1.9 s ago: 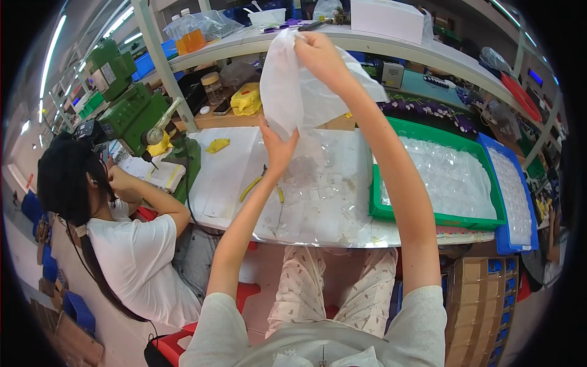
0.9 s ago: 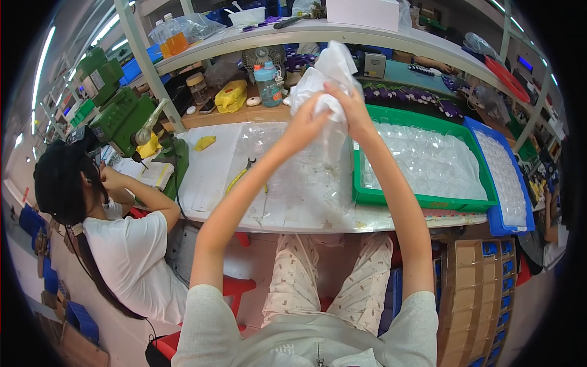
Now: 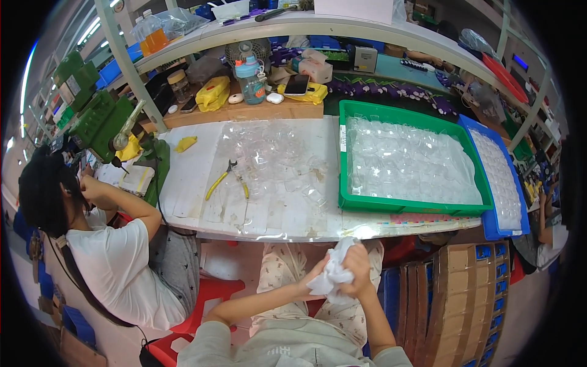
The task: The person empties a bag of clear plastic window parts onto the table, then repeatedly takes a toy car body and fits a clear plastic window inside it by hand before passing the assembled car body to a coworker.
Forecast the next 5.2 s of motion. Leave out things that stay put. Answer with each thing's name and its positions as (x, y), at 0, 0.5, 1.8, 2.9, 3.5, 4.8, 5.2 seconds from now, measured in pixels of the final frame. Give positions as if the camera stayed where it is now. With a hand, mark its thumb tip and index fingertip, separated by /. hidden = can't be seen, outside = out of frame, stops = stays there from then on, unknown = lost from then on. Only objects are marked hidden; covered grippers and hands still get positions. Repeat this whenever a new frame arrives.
blue toy car body: (483, 251) (483, 251) (485, 258) (402, 274) (380, 270) (376, 273) (374, 276)
clear plastic car window: hidden hidden hidden (313, 203) (309, 227) (368, 294) (370, 287)
left hand: (325, 255)/(350, 262) (304, 241)/(309, 246) (336, 267)/(339, 263) (334, 230)/(326, 211) (313, 246)/(315, 228) (339, 307)/(361, 305) (358, 305)/(371, 289)
right hand: (336, 280)/(337, 266) (325, 287)/(325, 276) (483, 255)/(483, 261) (420, 291)/(408, 268) (395, 285)/(377, 259) (393, 301)/(391, 268) (381, 307)/(385, 263)

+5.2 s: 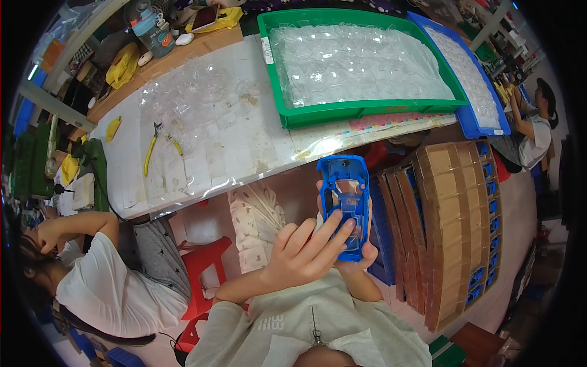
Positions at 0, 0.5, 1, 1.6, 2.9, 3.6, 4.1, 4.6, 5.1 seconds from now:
blue toy car body: (345, 207) (332, 218) (330, 198) (326, 198) (313, 190) (114, 180) stops
clear plastic car window: (346, 218) (338, 220) (331, 200) (327, 199) (313, 192) (114, 180) hidden hidden hidden
brown compartment tray: (460, 227) (460, 227) (460, 227) (460, 227) (460, 227) (460, 227) (460, 227) (460, 227) (465, 241)
left hand: (339, 244)/(347, 221) (321, 201)/(305, 173) (323, 187)/(317, 179) (322, 188)/(320, 178) (333, 202)/(294, 170) (120, 169)/(109, 174) (361, 184)/(377, 169) (430, 222)/(435, 207) (412, 249)/(417, 239)
right hand: (367, 243)/(356, 184) (360, 251)/(344, 187) (336, 188)/(335, 185) (334, 188)/(337, 191) (321, 201)/(326, 186) outside unknown

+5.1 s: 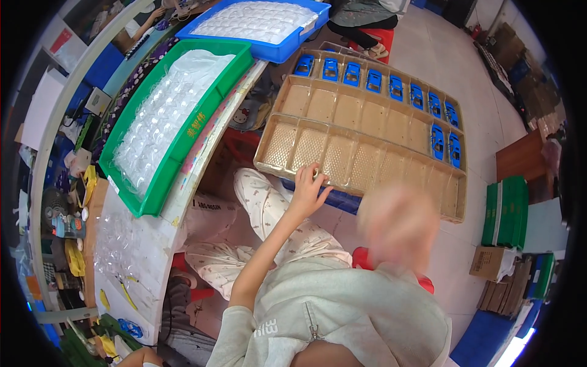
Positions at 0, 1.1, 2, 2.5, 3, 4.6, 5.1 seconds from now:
blue toy car body: (437, 142) (446, 149) (210, 227) (209, 225) (203, 225) (201, 224) (191, 222)
clear plastic car window: hidden hidden (188, 246) (197, 238) (227, 234) (217, 232) (222, 228)
brown compartment tray: (369, 130) (325, 146) stops
left hand: (331, 189)/(325, 178) (164, 251)/(156, 245) (192, 256)/(183, 245) (207, 258)/(205, 255) (233, 262)/(232, 260) (225, 255)/(222, 255) (236, 256)/(233, 253)
right hand: (375, 255)/(378, 250) (441, 135)/(452, 134) (234, 200)/(219, 197) (233, 196)/(214, 200) (221, 198)/(205, 203) (229, 214)/(214, 202) (224, 213)/(209, 195)

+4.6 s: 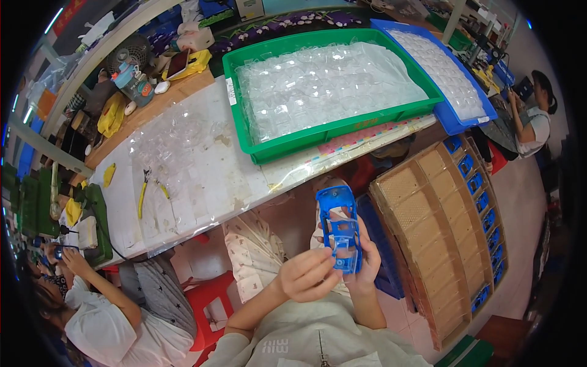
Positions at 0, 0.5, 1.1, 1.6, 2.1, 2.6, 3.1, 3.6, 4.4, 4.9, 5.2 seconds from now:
blue toy car body: (340, 228) (345, 227) (338, 229) (334, 232) (328, 233) (321, 240) (320, 233) (315, 232) (307, 223) (314, 223) (312, 216)
clear plastic car window: (343, 244) (345, 242) (340, 244) (335, 238) (330, 236) (325, 242) (321, 234) (316, 233) (309, 224) (313, 224) (311, 216)
left hand: (328, 268)/(334, 270) (333, 274)/(341, 274) (328, 273)/(335, 266) (323, 266)/(333, 262) (337, 271)/(335, 248) (319, 227)/(314, 221) (317, 220)/(313, 213) (309, 219)/(305, 214) (311, 226)/(306, 211) stops
right hand: (362, 235)/(346, 208) (369, 237)/(355, 202) (364, 236)/(349, 205) (360, 240)/(341, 210) (355, 241)/(338, 211) (347, 250)/(329, 218) (325, 224)/(324, 225) (320, 226)/(318, 219) (317, 227)/(315, 221) (319, 223)/(317, 219) (314, 221)/(312, 214)

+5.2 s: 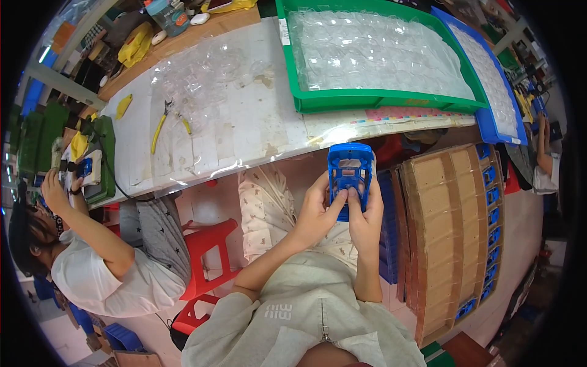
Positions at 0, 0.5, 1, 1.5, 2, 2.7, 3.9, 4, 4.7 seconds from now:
blue toy car body: (350, 180) (343, 181) (247, 173) (125, 147) (129, 152) stops
blue toy car body: (466, 309) (466, 309) (466, 309) (466, 309) (466, 309) (466, 309) (498, 288) (499, 284) (370, 223)
clear plastic car window: (350, 180) (343, 181) (248, 175) hidden hidden hidden hidden hidden hidden
clear plastic car window: hidden hidden hidden hidden hidden hidden (268, 137) (268, 137) (287, 175)
left hand: (347, 191)/(348, 173) (343, 197)/(340, 171) (267, 176)/(242, 158) (132, 145)/(119, 144) (190, 151)/(181, 138) (189, 147)/(187, 133) (257, 121)/(257, 109) (259, 120)/(257, 106) (290, 190)/(290, 182)
right hand: (353, 186)/(353, 178) (347, 186)/(348, 179) (277, 213)/(287, 178) (300, 189)/(298, 167) (306, 188)/(305, 175) (459, 263)/(466, 260) (496, 296)/(493, 293) (495, 293)/(495, 286) (400, 222)/(363, 203)

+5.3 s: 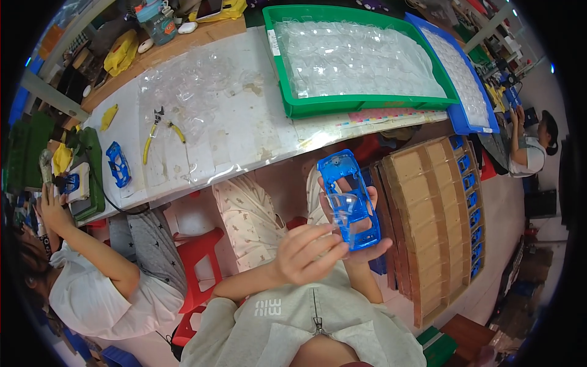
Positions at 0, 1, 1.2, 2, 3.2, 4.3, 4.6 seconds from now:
blue toy car body: (349, 201) (352, 211) (352, 212) (341, 215) (327, 208) (317, 202) (275, 200)
clear plastic car window: (343, 214) (354, 221) (354, 222) (345, 217) (328, 209) (318, 203) (275, 202)
left hand: (328, 241)/(337, 242) (341, 249)/(359, 243) (341, 249)/(359, 243) (350, 252)/(344, 227) (324, 200)/(316, 191) (321, 199)/(308, 181) (282, 197)/(247, 175)
right hand: (392, 245)/(370, 182) (380, 250)/(363, 182) (376, 250)/(355, 185) (373, 240)/(346, 192) (333, 202)/(335, 202) (327, 212)/(322, 196) (288, 232)/(296, 200)

